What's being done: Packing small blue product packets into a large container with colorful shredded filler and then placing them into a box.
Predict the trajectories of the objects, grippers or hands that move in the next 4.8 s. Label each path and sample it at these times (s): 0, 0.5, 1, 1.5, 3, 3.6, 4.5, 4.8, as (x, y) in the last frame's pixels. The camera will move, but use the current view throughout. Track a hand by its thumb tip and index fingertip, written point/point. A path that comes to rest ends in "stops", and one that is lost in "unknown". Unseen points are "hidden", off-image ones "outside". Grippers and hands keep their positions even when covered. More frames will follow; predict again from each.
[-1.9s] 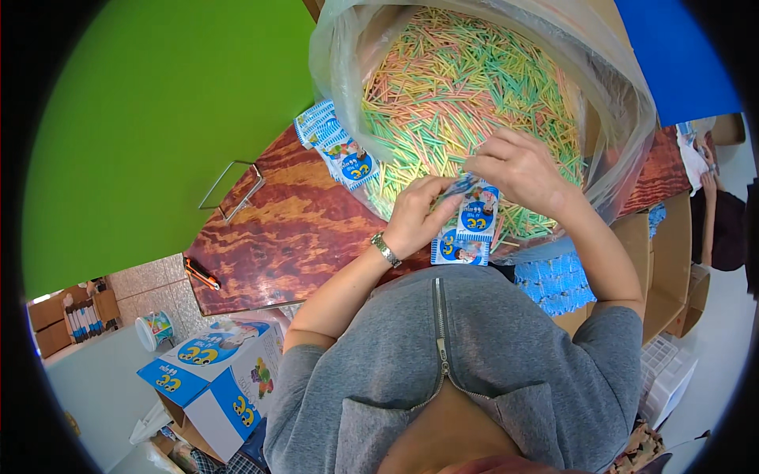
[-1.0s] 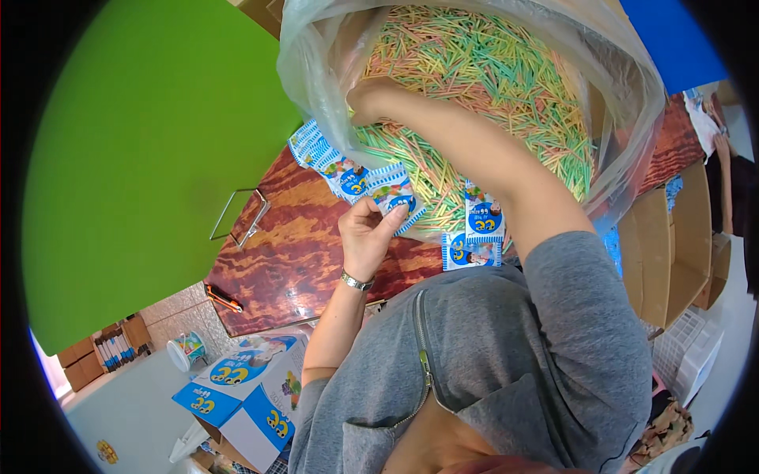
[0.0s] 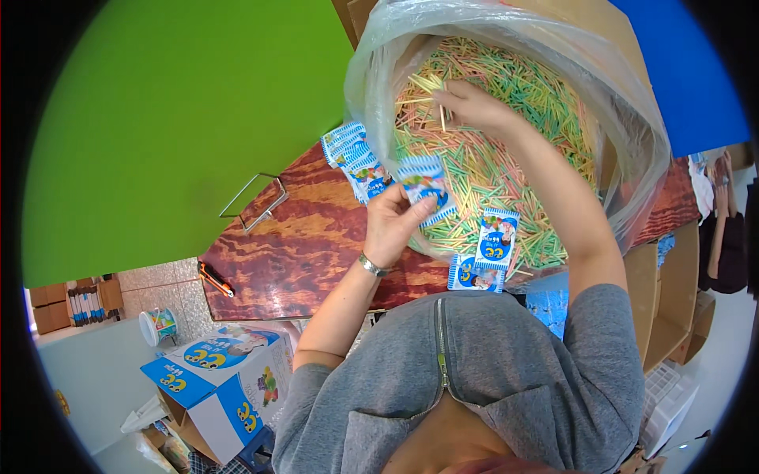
blue and white candy packet: (427, 190) (435, 103) (422, 117) (433, 147) (441, 187) (501, 119) (500, 165) (472, 146)
bunch of colorful candy sticks: (429, 95) (458, 159) (479, 132) (477, 96) (537, 151) (535, 179) (520, 133) (518, 148)
left hand: (435, 199)/(432, 190) (434, 99)/(441, 96) (426, 118)/(433, 112) (429, 153)/(440, 141) (444, 196)/(446, 186) (502, 125)/(510, 119) (497, 170)/(508, 159) (471, 152)/(480, 139)
right hand: (433, 96)/(436, 104) (458, 148)/(453, 162) (466, 126)/(459, 138) (467, 105)/(456, 116) (547, 156)/(543, 145) (529, 166)/(519, 173) (516, 135)/(503, 125) (512, 160)/(499, 160)

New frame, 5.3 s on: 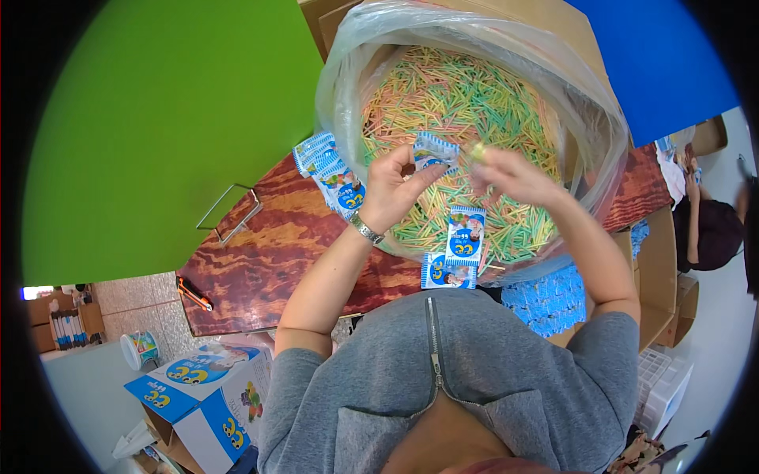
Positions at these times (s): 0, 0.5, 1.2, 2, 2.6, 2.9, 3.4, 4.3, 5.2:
blue and white candy packet: (435, 155) (422, 163) (426, 160) (343, 191) stops
blue and white candy packet: (465, 235) (465, 235) (465, 235) (459, 235) (463, 224) (466, 218) (450, 211) (440, 201) (443, 105)
bunch of colorful candy sticks: (476, 154) (455, 154) hidden hidden hidden hidden hidden hidden hidden
left hand: (441, 173)/(436, 167) (420, 170)/(405, 170) (427, 186)/(411, 177) (349, 194)/(329, 181) (437, 232)/(427, 205) (456, 231)/(450, 228) (442, 226)/(431, 228) (437, 218)/(425, 221) (438, 108)/(449, 105)
right hand: (474, 170)/(467, 169) (465, 170)/(476, 165) (455, 166)/(432, 125) (472, 215)/(474, 193) (490, 207)/(484, 201) (476, 211)/(477, 198) (457, 206)/(456, 195) (462, 123)/(460, 118) (472, 142)/(461, 150)

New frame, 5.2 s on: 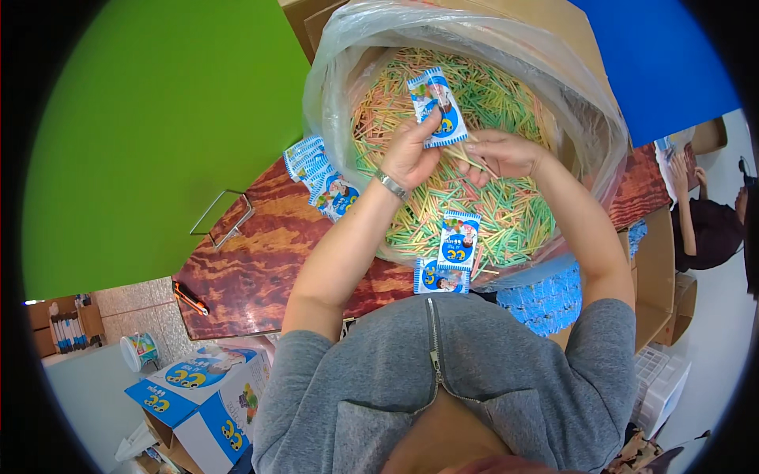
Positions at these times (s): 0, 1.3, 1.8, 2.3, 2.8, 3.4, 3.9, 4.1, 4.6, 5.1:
blue and white candy packet: (438, 108) (460, 167) (423, 148) (419, 158) (423, 152) (355, 211) (337, 182) (334, 184) (347, 202) (347, 202)
blue and white candy packet: (459, 241) (459, 241) (459, 241) (459, 241) (459, 241) (459, 241) (459, 241) (456, 239) (455, 225) (438, 227)
bunch of colorful candy sticks: (467, 158) (467, 139) (463, 134) (457, 145) hidden hidden hidden hidden hidden hidden
left hand: (433, 111)/(445, 107) (447, 182)/(453, 163) (418, 165)/(406, 165) (413, 167)/(401, 164) (418, 169)/(414, 160) (368, 221)/(355, 211) (343, 191)/(328, 186) (347, 189)/(325, 180) (364, 200)/(318, 180) (431, 226)/(429, 228)
right hand: (467, 146)/(457, 154) (466, 155)/(459, 151) (469, 154)/(481, 137) (470, 162)/(482, 150) (445, 142)/(436, 120) (392, 201)/(367, 179) (466, 192)/(459, 173) (470, 223)/(472, 203) (486, 210)/(477, 201) (444, 213)/(445, 204)

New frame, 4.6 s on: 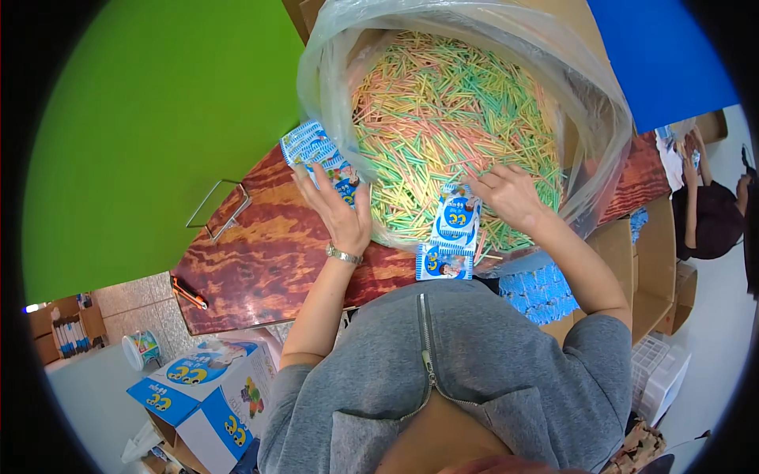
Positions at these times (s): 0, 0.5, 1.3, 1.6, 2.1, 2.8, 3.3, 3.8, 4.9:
blue and white candy packet: (458, 209) (441, 210) (424, 199) (413, 203) (420, 200) (377, 86) (370, 129) (359, 143) (361, 136)
left hand: (363, 185)/(316, 165) (433, 211)/(431, 213) (423, 209)/(412, 212) (413, 211)/(402, 216) (420, 210)/(408, 215) (381, 90)/(381, 86) (367, 137)/(363, 125) (358, 151)/(355, 136) (358, 144)/(354, 129)
right hand: (488, 194)/(478, 184) (447, 197)/(447, 187) (410, 105)/(404, 104) (414, 84)/(404, 78) (395, 92)/(387, 75) (395, 59)/(381, 56) (381, 51)/(371, 51) (368, 84)/(357, 80) (342, 64)/(331, 61)

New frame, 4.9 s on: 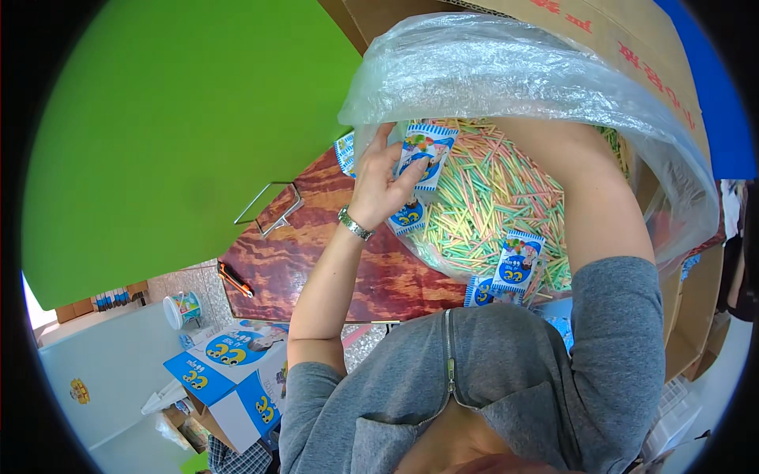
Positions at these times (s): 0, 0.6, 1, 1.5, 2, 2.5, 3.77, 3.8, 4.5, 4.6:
blue and white candy packet: (425, 156) (422, 166) (434, 173) (449, 195) (429, 205) (437, 208) (424, 232) (426, 240) (402, 200) (405, 202)
blue and white candy packet: (518, 261) (518, 261) (518, 261) (518, 261) (518, 261) (518, 261) (518, 261) (518, 261) (519, 245) (520, 240)
bunch of colorful candy sticks: hidden (471, 145) (494, 164) (489, 171) (472, 177) (474, 186) hidden hidden hidden hidden
left hand: (421, 165)/(418, 146) (428, 157)/(443, 135) (437, 161)/(449, 140) (456, 191)/(435, 195) (447, 191)/(427, 194) (440, 193)/(430, 193) (458, 209)/(445, 188) (460, 212)/(446, 189) (416, 200)/(387, 188) (416, 199)/(380, 183)
right hand: (405, 64)/(393, 59) (474, 161)/(490, 170) (490, 186)/(499, 200) (499, 194)/(516, 185) (492, 193)/(509, 179) (497, 199)/(511, 184) (470, 196)/(441, 170) (469, 203)/(441, 180) (532, 250)/(533, 221) (531, 242)/(536, 218)

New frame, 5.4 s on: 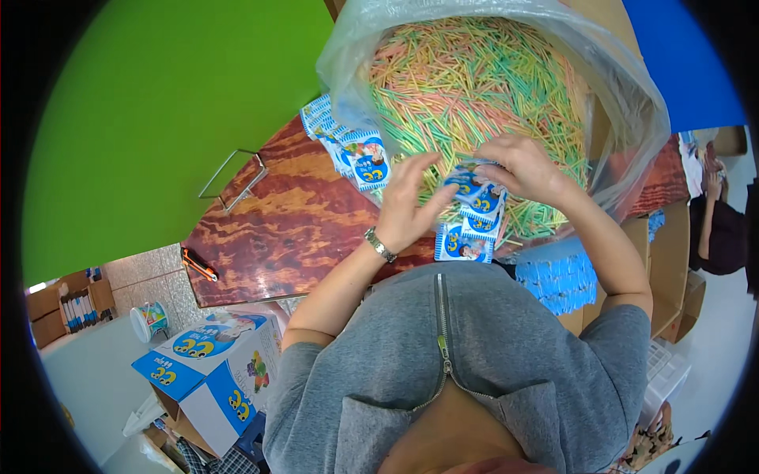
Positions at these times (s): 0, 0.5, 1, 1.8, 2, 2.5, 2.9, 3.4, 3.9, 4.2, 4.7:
blue and white candy packet: (470, 181) (423, 152) (417, 157) (391, 117) (403, 77) (436, 79) (442, 81) (429, 120) (414, 119) (410, 127) (416, 128)
bunch of colorful candy sticks: hidden hidden hidden (432, 71) (456, 117) (452, 138) (463, 138) (465, 88) (480, 81) (445, 112) (434, 115)
left hand: (445, 186)/(434, 157) (425, 165)/(418, 167) (419, 172)/(405, 180) (403, 125)/(403, 117) (406, 83)/(414, 76) (438, 83)/(449, 82) (444, 87)/(453, 80) (428, 126)/(437, 115) (415, 137)/(404, 131) (417, 138)/(402, 135) (412, 144)/(406, 133)
right hand: (482, 176)/(484, 162) (423, 139)/(420, 129) (368, 34)/(362, 31) (423, 71)/(422, 74) (444, 98)/(439, 111) (441, 131)/(431, 131) (448, 127)/(446, 128) (457, 94)/(446, 95) (479, 105)/(477, 91) (466, 125)/(475, 110) (456, 134)/(447, 106)

